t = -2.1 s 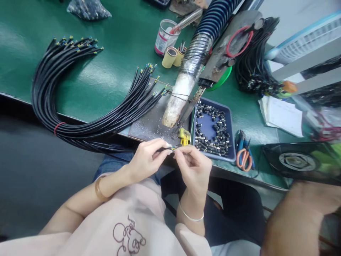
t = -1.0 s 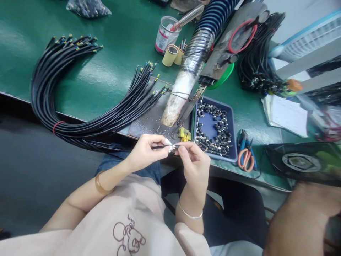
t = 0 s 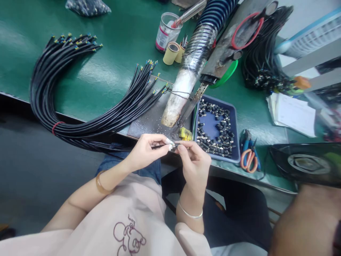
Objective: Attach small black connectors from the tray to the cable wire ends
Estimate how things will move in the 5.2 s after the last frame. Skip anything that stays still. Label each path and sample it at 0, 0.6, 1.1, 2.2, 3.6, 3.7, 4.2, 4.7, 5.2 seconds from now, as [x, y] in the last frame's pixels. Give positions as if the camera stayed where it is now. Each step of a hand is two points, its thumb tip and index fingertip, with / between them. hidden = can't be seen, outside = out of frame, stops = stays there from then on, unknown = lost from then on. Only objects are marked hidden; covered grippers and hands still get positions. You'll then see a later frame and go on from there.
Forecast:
single black cable: [158, 146] [158, 140] [158, 136] stops
small black connector: [176, 145] [178, 139] [178, 134] stops
left hand: [173, 149]/[173, 151] [179, 141]/[170, 144] [181, 138]/[170, 140] [177, 140]/[169, 143] [177, 138]/[172, 141] stops
right hand: [179, 144]/[175, 145] [182, 149]/[184, 149] [179, 141]/[178, 145] stops

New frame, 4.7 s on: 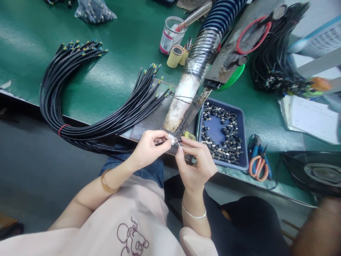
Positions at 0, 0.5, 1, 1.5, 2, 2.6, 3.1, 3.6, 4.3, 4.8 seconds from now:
single black cable: [159, 142] [160, 142] [146, 141] [158, 151] [158, 146] [159, 142] [159, 142] [159, 143] [158, 143] [152, 142]
small black connector: [179, 141] [180, 140] [156, 134] [181, 152] [180, 145] [180, 140] [180, 139] [180, 139] [180, 140] [159, 139]
silver solder wire: [200, 124] [201, 124] [198, 130] [204, 132] [200, 127] [201, 124] [201, 124] [201, 124] [201, 123] [200, 130]
left hand: [175, 143]/[174, 146] [177, 142]/[173, 145] [147, 144]/[141, 154] [173, 155]/[165, 157] [176, 149]/[168, 154] [175, 141]/[170, 146] [176, 141]/[172, 145] [177, 143]/[174, 144] [175, 142]/[175, 142] [152, 144]/[146, 155]
right hand: [179, 146]/[180, 152] [180, 146]/[180, 152] [205, 155]/[211, 162] [190, 157]/[194, 161] [179, 149]/[179, 152] [178, 144]/[179, 147] [179, 144]/[179, 147] [179, 143]/[179, 147] [179, 144]/[180, 149] [204, 152]/[211, 156]

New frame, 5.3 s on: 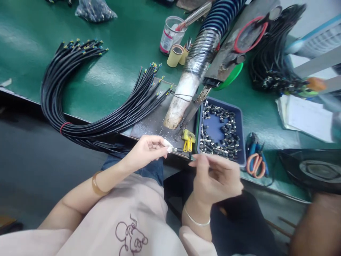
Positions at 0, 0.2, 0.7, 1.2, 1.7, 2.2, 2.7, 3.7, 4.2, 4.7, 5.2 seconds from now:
single black cable: [158, 148] [158, 147] [159, 141] [160, 142] [160, 140] [160, 141] [161, 138] [159, 164] [115, 150] [119, 115] [122, 166]
small black connector: [180, 150] [179, 145] [179, 139] [178, 139] [179, 137] [179, 137] [180, 137] [175, 171] [163, 171] [153, 171] [143, 171]
silver solder wire: [203, 129] [200, 125] [199, 122] [200, 120] [200, 121] [201, 121] [201, 121] [198, 128] [191, 131] [203, 129] [241, 131]
left hand: [175, 151]/[169, 152] [176, 149]/[171, 147] [176, 142]/[171, 142] [175, 141]/[172, 141] [176, 139]/[172, 139] [177, 141]/[172, 140] [180, 140]/[171, 141] [169, 174]/[162, 171] [116, 151]/[121, 148] [120, 121]/[118, 129] [131, 179]/[126, 173]
right hand: [198, 153]/[202, 154] [180, 149]/[179, 151] [178, 144]/[179, 149] [177, 143]/[178, 146] [177, 141]/[178, 144] [177, 143]/[178, 147] [178, 141]/[178, 144] [188, 151]/[193, 155] [201, 149]/[206, 154] [214, 160]/[217, 163] [240, 178]/[241, 172]

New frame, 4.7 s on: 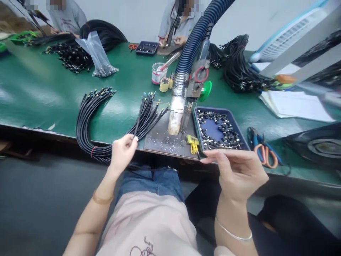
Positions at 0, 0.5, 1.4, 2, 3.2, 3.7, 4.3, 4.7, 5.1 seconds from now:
single black cable: [135, 133] [144, 173] [161, 146] [170, 151] [171, 150] [170, 149] stops
small black connector: [170, 175] [162, 176] [173, 143] [187, 147] [186, 147] [185, 144] stops
silver solder wire: [198, 129] [225, 125] [215, 124] [190, 127] [193, 124] stops
left hand: [136, 138]/[135, 144] [154, 183]/[148, 181] [175, 145]/[170, 145] [186, 148]/[178, 155] [187, 146]/[180, 152] [184, 143]/[179, 150] stops
right hand: [213, 150]/[217, 153] [239, 160]/[237, 155] [230, 136]/[238, 142] [188, 147]/[187, 149] [188, 151]/[188, 155] [186, 150]/[187, 153] [186, 148]/[187, 152] stops

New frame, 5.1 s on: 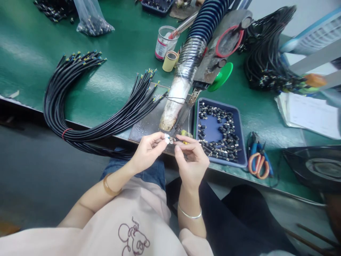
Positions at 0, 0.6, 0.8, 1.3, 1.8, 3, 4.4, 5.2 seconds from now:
small black connector: [176, 140] [176, 138] [176, 138] [175, 141] [175, 145] [175, 149] [174, 142] [176, 139]
silver solder wire: [190, 117] [191, 119] [191, 118] [187, 122] [184, 127] [189, 128] [187, 126] [189, 122]
left hand: [175, 139]/[167, 146] [174, 137]/[167, 145] [172, 137]/[165, 146] [174, 139]/[166, 146] [177, 146]/[166, 150] [169, 148]/[165, 151] [172, 145]/[167, 149] [172, 141]/[168, 146]
right hand: [176, 146]/[176, 151] [174, 143]/[174, 147] [175, 144]/[174, 147] [175, 148]/[174, 151] [177, 149]/[179, 151] [187, 149]/[191, 154] [175, 146]/[176, 150] [175, 143]/[174, 146]

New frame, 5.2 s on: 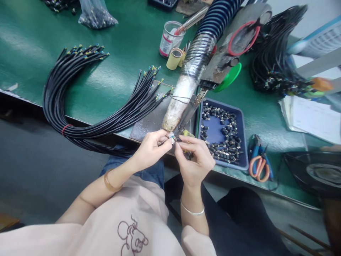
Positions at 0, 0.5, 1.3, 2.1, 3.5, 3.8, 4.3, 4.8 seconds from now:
single black cable: [162, 141] [162, 140] [161, 141] [158, 148] [161, 144] [160, 140] stops
small black connector: [178, 139] [178, 140] [178, 140] [179, 148] [178, 143] [178, 140] stops
left hand: [174, 141]/[170, 146] [175, 141]/[170, 144] [176, 141]/[170, 145] [174, 149]/[171, 150] [174, 145]/[170, 146] [176, 142]/[171, 141] [176, 141]/[172, 141] [179, 142]/[172, 141]
right hand: [177, 143]/[176, 147] [177, 145]/[176, 150] [176, 144]/[176, 150] [180, 150]/[184, 156] [177, 147]/[175, 151] [176, 145]/[176, 148] stops

